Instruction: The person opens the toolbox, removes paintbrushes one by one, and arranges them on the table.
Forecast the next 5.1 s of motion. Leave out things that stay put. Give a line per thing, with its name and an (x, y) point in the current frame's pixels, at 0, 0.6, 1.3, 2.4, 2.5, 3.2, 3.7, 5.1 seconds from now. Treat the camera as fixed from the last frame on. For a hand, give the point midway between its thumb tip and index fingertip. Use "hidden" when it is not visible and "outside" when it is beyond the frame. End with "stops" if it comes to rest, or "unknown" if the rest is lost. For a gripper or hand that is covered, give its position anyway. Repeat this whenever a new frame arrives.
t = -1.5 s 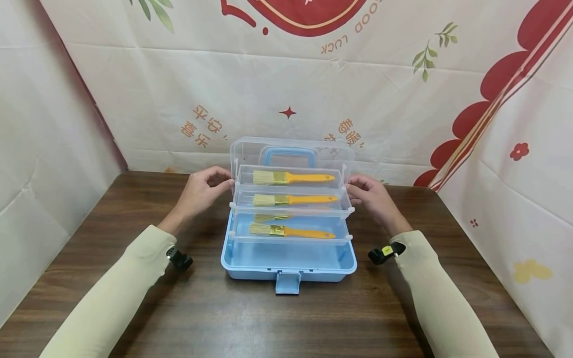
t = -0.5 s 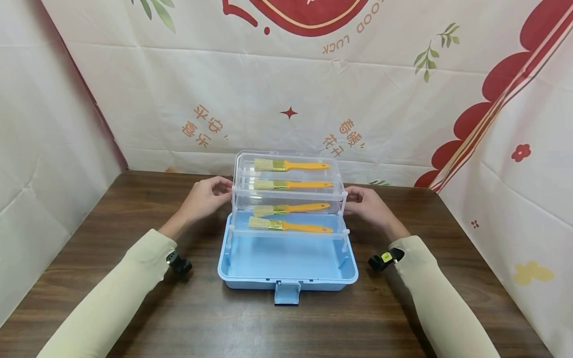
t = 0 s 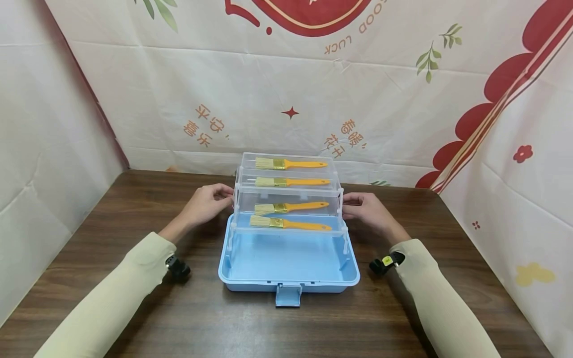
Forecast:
left hand: (244, 196) (243, 197) (242, 192) (235, 200) (233, 202) (238, 213) stops
right hand: (346, 204) (346, 205) (343, 200) (347, 201) (347, 202) (348, 208) (352, 191) (293, 206)

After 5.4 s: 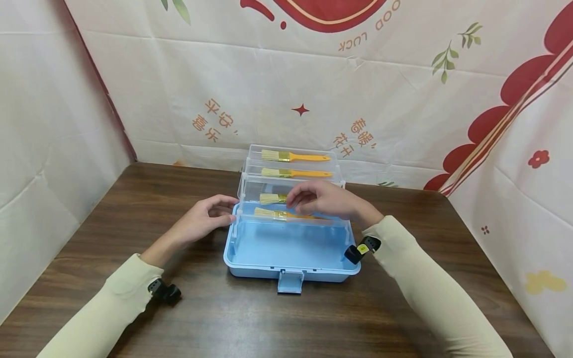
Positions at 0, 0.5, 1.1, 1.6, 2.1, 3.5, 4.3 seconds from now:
yellow-handled paintbrush: (293, 216) (295, 216) (297, 216) (299, 207) (304, 199) (357, 178) (365, 192)
right hand: (300, 208) (299, 211) (299, 214) (300, 205) (307, 195) (361, 170) (371, 182)

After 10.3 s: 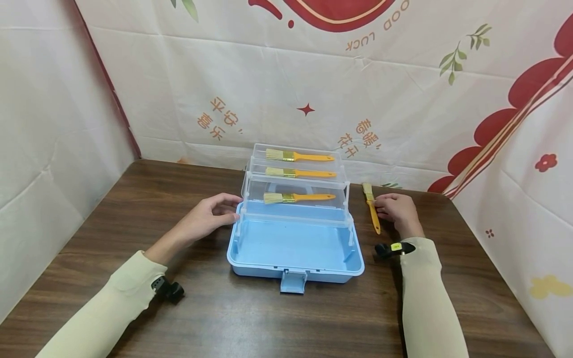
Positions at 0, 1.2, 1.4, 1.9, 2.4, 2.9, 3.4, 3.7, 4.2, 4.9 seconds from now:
yellow-handled paintbrush: (299, 197) (299, 197) (299, 197) (299, 197) (299, 197) (301, 198) (301, 199) (301, 199) (298, 202) (292, 206)
right hand: (384, 200) (365, 175) (353, 178) (328, 192) (319, 195) (309, 199) (313, 200) (318, 202) (307, 204) (298, 204)

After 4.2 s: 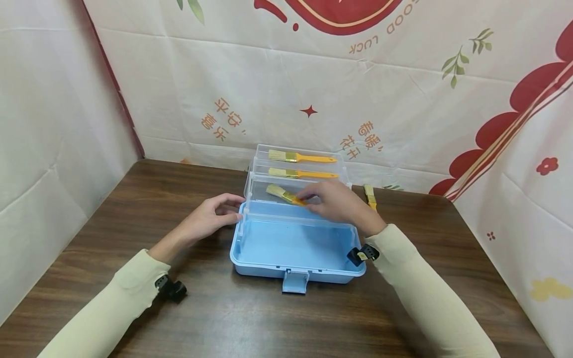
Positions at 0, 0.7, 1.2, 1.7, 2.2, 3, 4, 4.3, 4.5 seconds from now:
yellow-handled paintbrush: (301, 203) (294, 207) (295, 209) (295, 210) (296, 205) (307, 190) (323, 184) (328, 184) (330, 183)
right hand: (309, 205) (300, 205) (301, 206) (298, 208) (300, 204) (313, 189) (330, 182) (334, 181) (336, 181)

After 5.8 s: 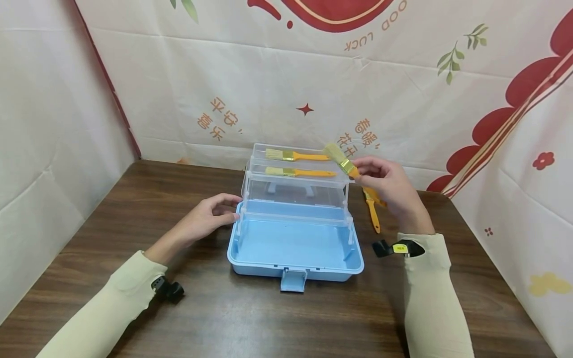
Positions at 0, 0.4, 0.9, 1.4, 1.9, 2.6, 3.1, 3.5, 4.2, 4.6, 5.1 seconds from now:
yellow-handled paintbrush: (356, 175) (363, 174) (371, 174) (379, 177) (384, 186) (385, 195) (385, 200) (388, 203) stops
right hand: (361, 171) (368, 170) (378, 171) (385, 173) (389, 178) (391, 188) (396, 194) (398, 198) (396, 202) stops

